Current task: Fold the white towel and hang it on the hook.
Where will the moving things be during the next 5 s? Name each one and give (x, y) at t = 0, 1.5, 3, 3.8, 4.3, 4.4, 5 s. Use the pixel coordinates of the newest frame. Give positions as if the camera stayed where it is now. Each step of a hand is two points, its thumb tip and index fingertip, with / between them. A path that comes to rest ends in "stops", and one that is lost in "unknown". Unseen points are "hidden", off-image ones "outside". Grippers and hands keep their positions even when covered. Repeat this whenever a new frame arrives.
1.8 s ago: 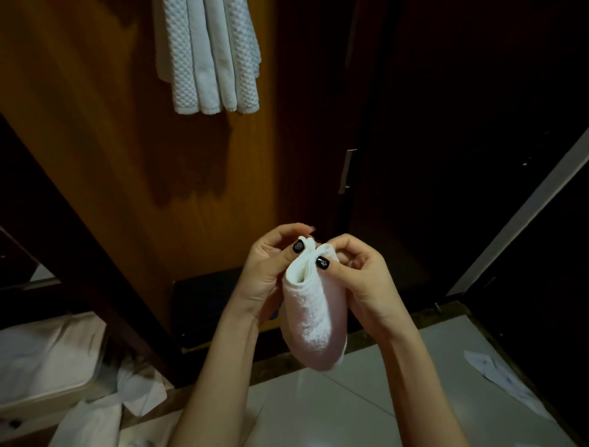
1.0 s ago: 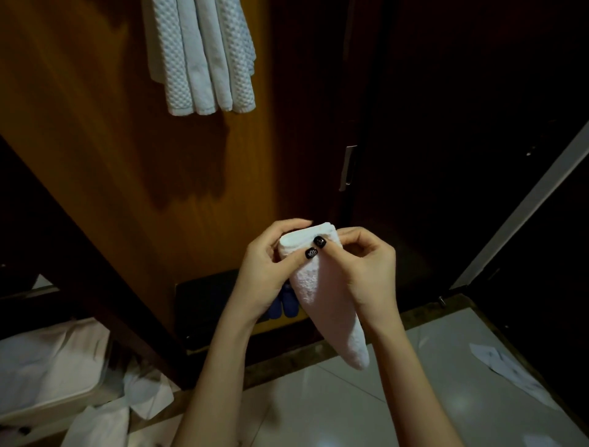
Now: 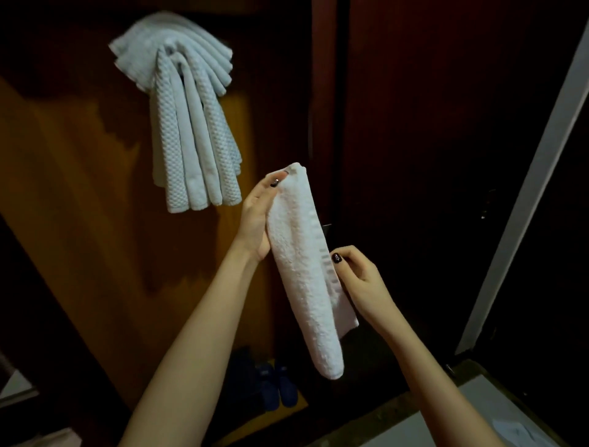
small white towel: (306, 272) (289, 262) (264, 215) (172, 36) outside outside (167, 15)
left hand: (282, 185)/(289, 178) (252, 175)/(266, 183) (212, 185)/(207, 170) (97, 47)/(96, 19) outside outside (121, 34)/(125, 35)
right hand: (334, 254)/(324, 261) (338, 304)/(319, 302) (337, 245)/(323, 238) (245, 45)/(237, 30) outside outside (223, 48)/(221, 48)

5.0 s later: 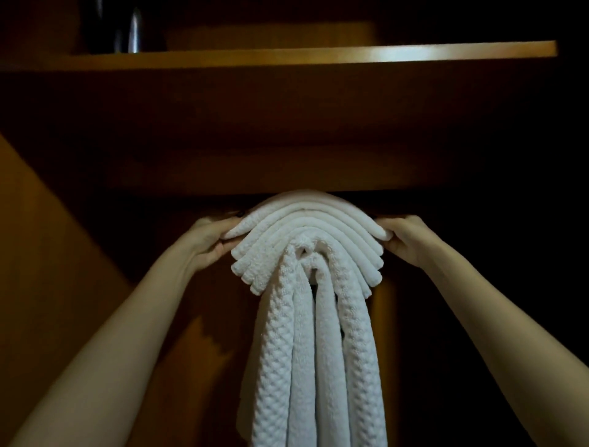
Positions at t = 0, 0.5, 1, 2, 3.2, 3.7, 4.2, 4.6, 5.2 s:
small white towel: (306, 198) (314, 194) (310, 198) (308, 212) hidden hidden hidden hidden hidden
left hand: (246, 222)/(250, 222) (295, 194)/(297, 193) (297, 194)/(302, 187) outside/(402, 401) unknown
right hand: (373, 229)/(369, 228) (333, 190)/(332, 199) (321, 196)/(317, 192) outside unknown

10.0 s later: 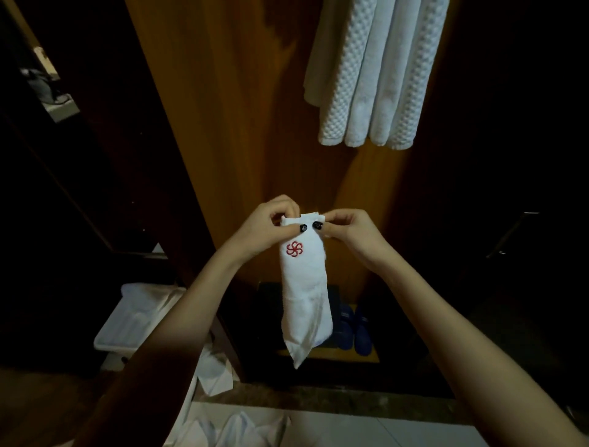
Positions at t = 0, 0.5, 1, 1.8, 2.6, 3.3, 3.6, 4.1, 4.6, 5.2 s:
white towel with red flower logo: (306, 288) (341, 249) (364, 204) (360, 162) (370, 191) (350, 195) (352, 189) (347, 199) (332, 198) (310, 194)
left hand: (302, 228)/(290, 229) (327, 212)/(341, 185) (348, 143)/(347, 116) (321, 109)/(306, 92) (321, 147)/(312, 129) (306, 146)/(299, 125) (305, 143)/(301, 119) (308, 145)/(294, 125) (318, 127)/(309, 105) (287, 129)/(277, 109)
right hand: (315, 226)/(313, 226) (351, 186)/(363, 186) (386, 207)/(385, 207) (408, 212)/(406, 218) (433, 214)/(436, 227) (398, 235)/(407, 247) (412, 230)/(418, 236) (394, 242)/(397, 232) (360, 264)/(377, 272) (342, 254)/(348, 277)

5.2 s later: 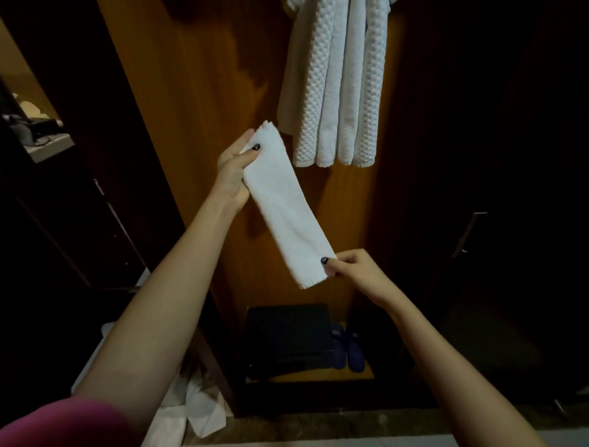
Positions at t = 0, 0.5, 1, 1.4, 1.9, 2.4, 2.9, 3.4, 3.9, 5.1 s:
white towel with red flower logo: (288, 207) (306, 220) (340, 173) outside outside outside outside outside outside outside
left hand: (263, 153)/(254, 137) (260, 186)/(258, 169) (277, 169)/(286, 155) (276, 32)/(288, 1) outside outside outside outside outside (443, 33)/outside
right hand: (321, 259)/(327, 278) (373, 241)/(379, 229) (423, 161)/(428, 143) outside outside outside outside outside outside (489, 49)/(503, 4)

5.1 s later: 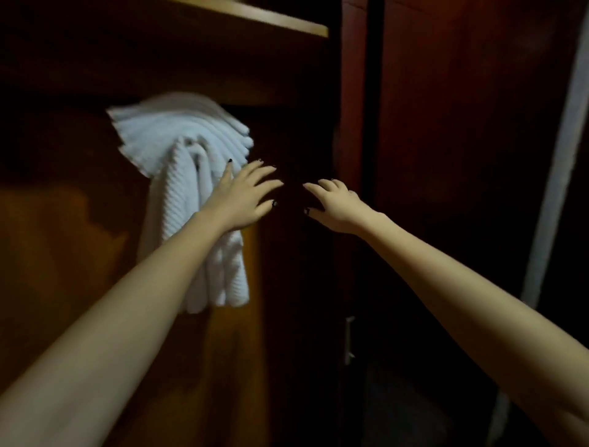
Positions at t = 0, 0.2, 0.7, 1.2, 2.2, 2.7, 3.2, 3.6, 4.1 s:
left hand: (273, 200)/(280, 177) (354, 268)/(359, 237) outside outside outside outside outside outside outside
right hand: (307, 210)/(306, 181) (393, 278)/(392, 246) outside outside outside outside outside outside outside

